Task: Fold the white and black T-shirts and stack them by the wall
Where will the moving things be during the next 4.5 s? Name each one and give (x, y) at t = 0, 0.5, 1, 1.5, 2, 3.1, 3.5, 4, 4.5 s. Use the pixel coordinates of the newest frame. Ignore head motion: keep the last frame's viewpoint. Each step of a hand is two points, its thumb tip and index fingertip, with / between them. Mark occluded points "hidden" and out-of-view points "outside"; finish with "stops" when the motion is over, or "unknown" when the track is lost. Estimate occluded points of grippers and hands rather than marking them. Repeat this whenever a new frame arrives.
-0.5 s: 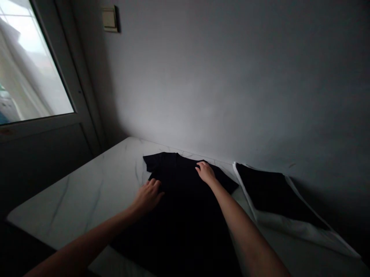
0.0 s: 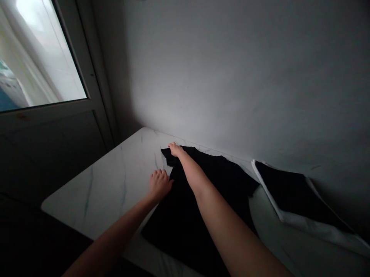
dark navy-black T-shirt: (199, 204) (204, 210) (212, 216) (214, 210) (212, 209) (213, 211) (213, 203) (205, 195) (208, 196)
left hand: (171, 182)/(165, 177) (171, 204)/(175, 197) (180, 220)/(186, 213) (185, 239)/(193, 229) (195, 203)/(196, 193) (194, 154)/(197, 152) (197, 155)/(199, 150) (191, 151)/(188, 150) (196, 155)/(198, 152)
right hand: (172, 152)/(167, 149) (194, 147)/(191, 144) (208, 155)/(204, 152) (208, 159)/(204, 155) (205, 160)/(204, 158) (201, 164)/(201, 161) (202, 171)/(200, 174) (194, 149)/(196, 150) (202, 154)/(202, 151)

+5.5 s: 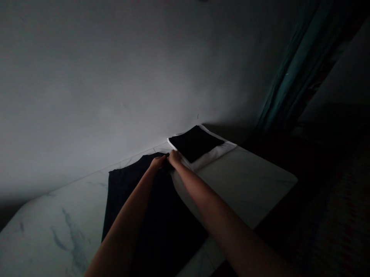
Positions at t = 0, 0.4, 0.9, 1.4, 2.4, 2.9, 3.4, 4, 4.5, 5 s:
dark navy-black T-shirt: (155, 212) (152, 217) (150, 218) (143, 222) (147, 210) (146, 212) (140, 226) (131, 229) (128, 231) (128, 226)
left hand: (167, 154)/(166, 160) (154, 152)/(153, 154) (150, 156)/(149, 157) (135, 172)/(135, 172) unknown

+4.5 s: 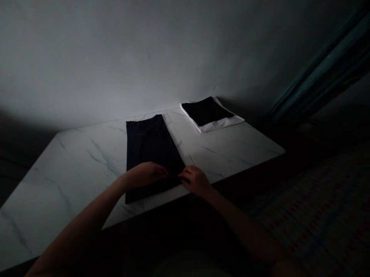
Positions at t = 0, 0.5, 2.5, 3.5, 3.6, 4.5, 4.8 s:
dark navy-black T-shirt: (150, 152) (151, 149) (153, 160) (151, 155) (151, 155) (151, 156) (151, 162)
left hand: (165, 176)/(171, 176) (179, 163)/(180, 150) (146, 123)/(144, 122) (140, 182)/(143, 163) (141, 191)/(144, 170) (133, 191)/(143, 187) (136, 208)/(148, 199)
right hand: (181, 179)/(178, 177) (182, 181)/(182, 181) (154, 131)/(152, 131) (172, 168)/(165, 154) (175, 175)/(168, 161) (186, 173)/(174, 174) (193, 180)/(179, 184)

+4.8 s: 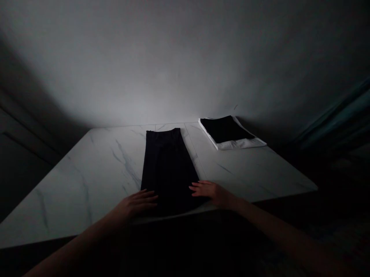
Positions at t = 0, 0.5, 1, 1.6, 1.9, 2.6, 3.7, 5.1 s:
dark navy-black T-shirt: (168, 169) (169, 171) (166, 157) (167, 155) (167, 155) (167, 155) (167, 156) (166, 162)
left hand: (146, 213)/(159, 206) (144, 189)/(150, 185) (152, 137)/(151, 140) (163, 146)/(162, 138) (169, 154)/(168, 146) (144, 171)/(140, 169) (148, 171)/(148, 163) (151, 143)/(149, 138)
right hand: (206, 198)/(191, 198) (195, 170)/(190, 169) (180, 136)/(181, 138) (170, 144)/(171, 137) (169, 147)/(171, 140) (195, 165)/(196, 160) (189, 168)/(189, 158) (180, 140)/(180, 135)

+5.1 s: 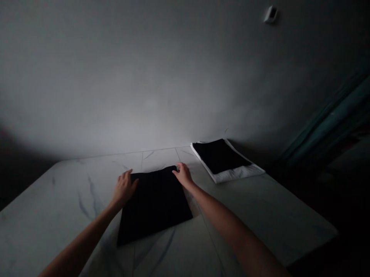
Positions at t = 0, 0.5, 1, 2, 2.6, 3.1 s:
dark navy-black T-shirt: (155, 204) (151, 192) (168, 189) (215, 156) stops
left hand: (136, 179)/(134, 171) (137, 175)/(131, 178) (155, 171)/(158, 170) (209, 155)/(204, 151) (215, 156)/(210, 156) (223, 156)/(214, 149)
right hand: (172, 172)/(172, 165) (167, 174)/(172, 173) (186, 167)/(187, 164) (225, 147)/(227, 151) (224, 147)/(226, 142) (215, 147)/(217, 144)

